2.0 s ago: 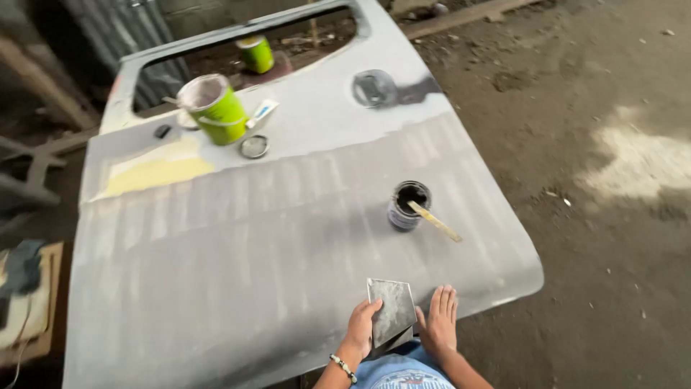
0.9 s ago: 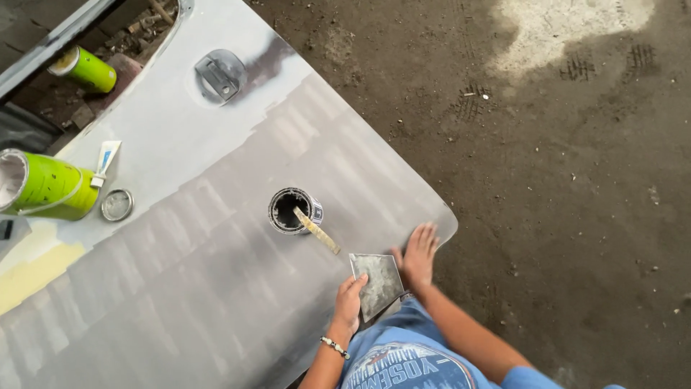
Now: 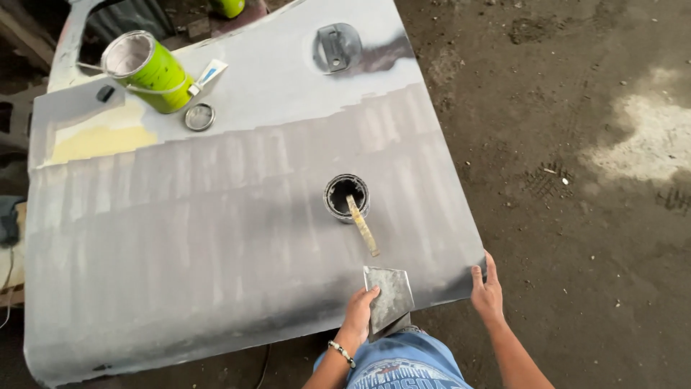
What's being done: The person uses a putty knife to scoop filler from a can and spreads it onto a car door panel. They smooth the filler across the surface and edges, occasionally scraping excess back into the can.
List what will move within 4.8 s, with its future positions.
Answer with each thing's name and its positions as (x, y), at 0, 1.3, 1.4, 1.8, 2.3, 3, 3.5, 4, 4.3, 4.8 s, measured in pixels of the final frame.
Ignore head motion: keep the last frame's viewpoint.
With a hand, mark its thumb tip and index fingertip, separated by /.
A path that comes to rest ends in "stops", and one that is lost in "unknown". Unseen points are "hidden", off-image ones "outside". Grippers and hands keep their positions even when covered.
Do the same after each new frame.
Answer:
metal putty scraper blades: (389, 299) (364, 288) (371, 282) (383, 268) (391, 263) (389, 263) stops
left hand: (376, 289)/(383, 289) (349, 281)/(359, 281) (355, 275)/(364, 273) (370, 261)/(373, 268) (378, 258)/(367, 261) (379, 256)/(365, 257) (376, 249)/(371, 263) (377, 256)/(373, 270) (379, 255)/(374, 263) (379, 249)/(369, 264)
right hand: (473, 267)/(485, 251) (394, 236)/(397, 206) (383, 247)/(377, 219) (388, 201)/(389, 177) (406, 109)/(423, 91) (419, 121)/(432, 107) (442, 230)/(461, 209) (405, 162)/(428, 136) (402, 106)/(427, 90) (434, 170)/(449, 165)

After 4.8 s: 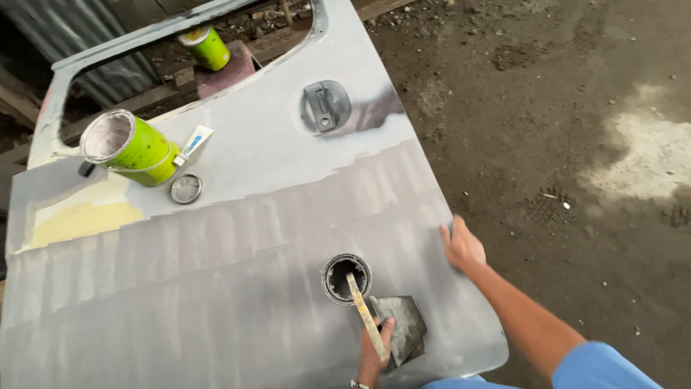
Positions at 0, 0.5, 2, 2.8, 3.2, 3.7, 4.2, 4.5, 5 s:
metal putty scraper blades: (402, 327) (399, 326) (396, 317) outside outside (493, 359) (526, 268) (484, 252) (415, 207)
left hand: (392, 319)/(382, 335) (390, 320)/(381, 329) (386, 311)/(379, 325) outside outside (484, 363)/(480, 375) (510, 267)/(509, 272) (433, 274)/(414, 283) (376, 263)/(351, 297)
right hand: (443, 227)/(457, 218) (450, 249)/(463, 244) (509, 302)/(505, 293) outside (485, 374)/outside (511, 370)/(499, 362) (541, 269)/(528, 267) (498, 250)/(489, 253) (424, 199)/(421, 202)

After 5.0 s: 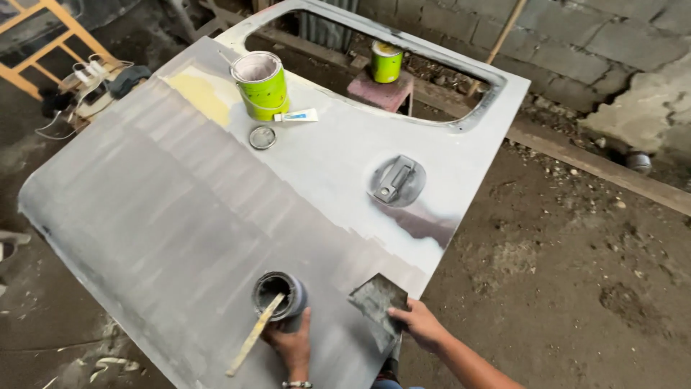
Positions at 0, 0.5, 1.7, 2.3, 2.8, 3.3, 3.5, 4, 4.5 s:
metal putty scraper blades: (379, 307) (406, 250) (410, 192) (450, 144) (451, 152) (455, 158) (439, 178) (421, 203) (402, 216)
small blue-and-white can with stir stick: (280, 296) (349, 230) (309, 240) stops
left hand: (307, 309)/(270, 311) (381, 268)/(353, 260) (413, 194)/(408, 200) (454, 146)/(447, 151) (454, 153)/(445, 156) (457, 160)/(453, 164) (443, 181)/(443, 186) (422, 208)/(417, 210) (404, 220)/(398, 224)
right hand: (390, 310)/(388, 309) (416, 252)/(410, 251) (440, 169)/(428, 154) (493, 102)/(484, 95) (489, 123)/(472, 114) (477, 141)/(462, 127) (471, 166)/(452, 167) (434, 186)/(408, 184) (414, 186)/(389, 176)

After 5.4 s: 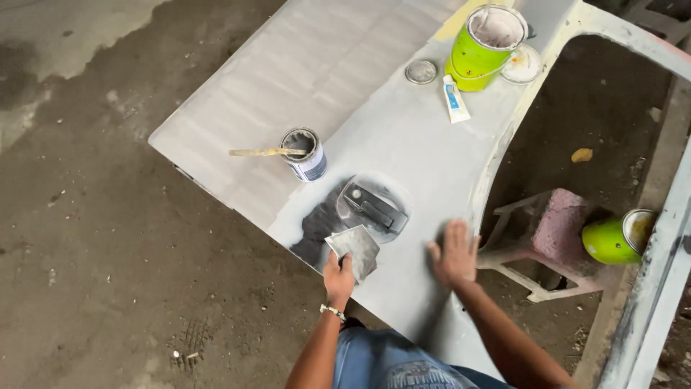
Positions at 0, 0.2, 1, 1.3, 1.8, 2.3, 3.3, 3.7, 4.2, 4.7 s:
metal putty scraper blades: (354, 251) (356, 254) (316, 257) (279, 251) (274, 243) (292, 241) (267, 225) (263, 218) (279, 215) (261, 211)
left hand: (348, 254)/(342, 244) (351, 255)/(344, 248) (307, 257)/(311, 255) (271, 249)/(274, 251) (265, 240)/(268, 244) (287, 234)/(289, 235) (268, 215)/(273, 220) (265, 209)/(273, 214) (276, 211)/(279, 214) (267, 191)/(263, 196)
right hand: (429, 243)/(454, 219) (378, 302)/(393, 265) (328, 266)/(331, 238) (298, 245)/(295, 211) (282, 248)/(295, 220) (299, 259)/(323, 246) (349, 258)/(376, 272) (271, 221)/(294, 209) (295, 225)/(308, 221) (258, 227)/(268, 228)

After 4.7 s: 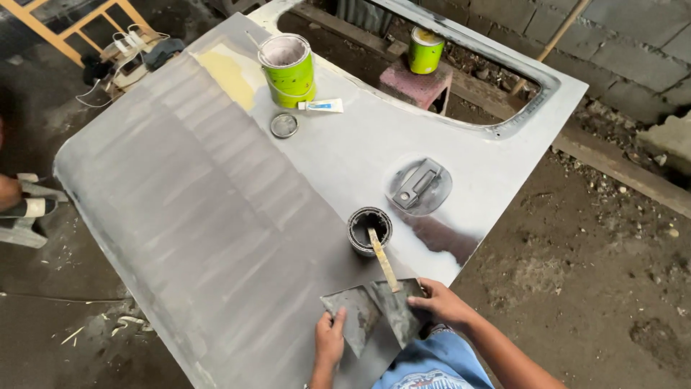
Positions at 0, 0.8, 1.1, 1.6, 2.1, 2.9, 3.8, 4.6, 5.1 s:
metal putty scraper blades: (375, 312) (382, 315) (386, 312) (378, 330) (360, 344) (314, 365) (350, 297) (318, 325) (268, 328)
small blue-and-white can with stir stick: (369, 231) (369, 231) (369, 231) (369, 231) (369, 231) (369, 231) (369, 227) (345, 238) (289, 250)
left hand: (343, 310)/(344, 321) (348, 304)/(355, 306) (339, 299)/(346, 305) (355, 315)/(373, 303) (354, 347)/(358, 333) (308, 370)/(317, 355) (343, 293)/(347, 284) (307, 322)/(308, 318) (259, 325)/(266, 319)
right hand: (408, 301)/(405, 295) (401, 304)/(391, 296) (405, 300)/(396, 294) (389, 316)/(374, 309) (368, 325)/(365, 318) (326, 345)/(328, 343) (366, 248)/(386, 225) (348, 269)/(381, 245) (290, 306)/(303, 292)

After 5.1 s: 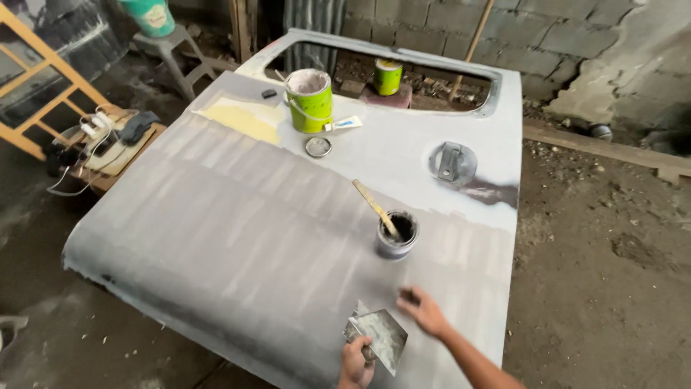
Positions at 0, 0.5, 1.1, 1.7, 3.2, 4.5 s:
metal putty scraper blades: (378, 337) (397, 360) (431, 348) (386, 345) outside (236, 333)
left hand: (368, 337)/(370, 330) (389, 355)/(392, 343) (433, 340)/(419, 321) (378, 330)/(388, 328) outside (255, 321)/(260, 340)
right hand: (400, 301)/(401, 288) (404, 360)/(408, 347) (439, 349)/(429, 334) (393, 362)/(386, 340) outside (213, 375)/(188, 352)

